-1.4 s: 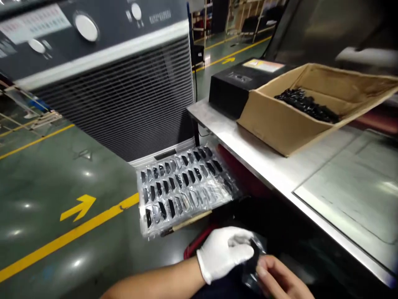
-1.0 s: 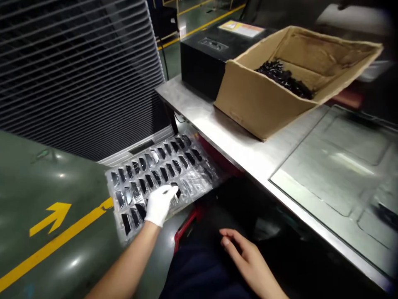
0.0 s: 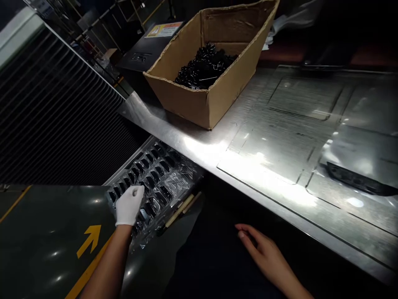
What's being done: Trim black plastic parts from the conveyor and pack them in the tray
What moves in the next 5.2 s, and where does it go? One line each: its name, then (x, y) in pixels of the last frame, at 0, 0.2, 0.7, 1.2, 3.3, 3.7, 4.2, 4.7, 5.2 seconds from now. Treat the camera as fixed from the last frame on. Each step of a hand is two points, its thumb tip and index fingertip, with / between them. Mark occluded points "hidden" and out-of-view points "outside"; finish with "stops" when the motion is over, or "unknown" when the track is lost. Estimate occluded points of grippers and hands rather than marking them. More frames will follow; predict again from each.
trimmed black plastic part: (359, 180) (359, 180) (359, 180) (376, 188) (345, 199) stops
left hand: (148, 187)/(147, 191) (161, 198)/(159, 193) (190, 194)/(192, 189) outside unknown
right hand: (240, 233)/(235, 228) (244, 240)/(238, 233) (274, 259)/(263, 251) (303, 282)/(287, 271) unknown

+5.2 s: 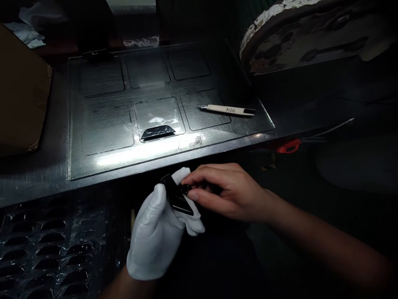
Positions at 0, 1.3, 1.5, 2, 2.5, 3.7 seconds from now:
glossy black part with sprue: (176, 195) (174, 209) (175, 208) (172, 208) (172, 221) (148, 205)
left hand: (160, 183)/(189, 173) (155, 204)/(178, 177) (157, 203)/(181, 178) (157, 199)/(182, 178) (187, 231)/(199, 201) (127, 193)/(164, 171)
right hand: (190, 197)/(183, 186) (194, 213)/(187, 193) (194, 212)/(187, 192) (192, 214)/(186, 193) (190, 212)/(181, 205) (167, 212)/(178, 201)

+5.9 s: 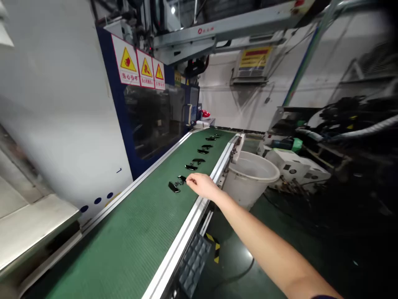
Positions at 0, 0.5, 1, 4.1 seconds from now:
glossy black part with sprue: (174, 188) (174, 185) (89, 287) (173, 191)
right hand: (188, 182)/(188, 185) (175, 181)/(177, 180) (96, 268)/(107, 258) (202, 159)/(200, 160)

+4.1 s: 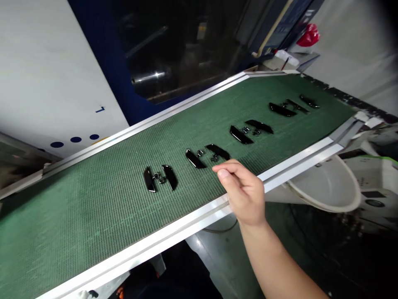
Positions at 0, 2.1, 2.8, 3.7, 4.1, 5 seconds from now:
glossy black part with sprue: (170, 177) (148, 177) outside outside outside outside
right hand: (221, 171)/(214, 170) (149, 189)/(155, 188) unknown

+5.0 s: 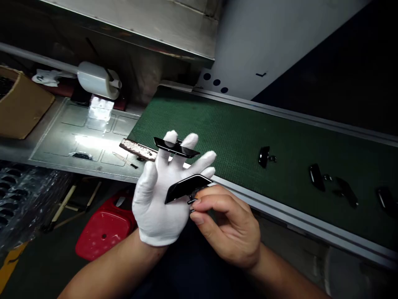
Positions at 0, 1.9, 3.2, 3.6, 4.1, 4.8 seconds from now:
glossy black part with sprue: (177, 148) outside outside outside outside outside
glossy black part with sprue: (188, 188) outside outside outside outside outside
left hand: (150, 155)/(174, 135) outside outside outside outside outside
right hand: (194, 217)/(195, 208) outside outside outside outside outside

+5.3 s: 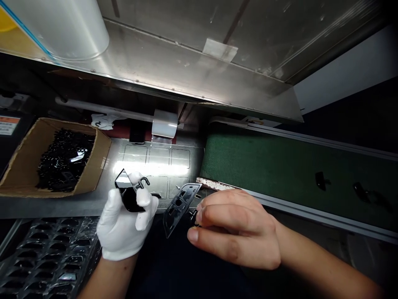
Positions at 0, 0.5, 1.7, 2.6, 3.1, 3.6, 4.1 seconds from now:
glossy black part with sprue: (129, 192) (126, 192) (168, 188) (143, 195) (141, 202) (136, 202) (140, 200)
glossy black part with sprue: (181, 208) (177, 209) (197, 186) (180, 201) (172, 208) (168, 208) (169, 207)
left hand: (116, 193)/(136, 182) (114, 190)/(133, 181) (165, 197)/(166, 185) (135, 194)/(146, 185) (133, 201)/(149, 191) (127, 203)/(145, 193) (131, 200)/(147, 189)
right hand: (199, 234)/(196, 239) (196, 233)/(188, 236) (209, 184)/(206, 178) (196, 202)/(193, 194) (189, 208)/(185, 199) (185, 209)/(181, 200) (184, 209)/(181, 199)

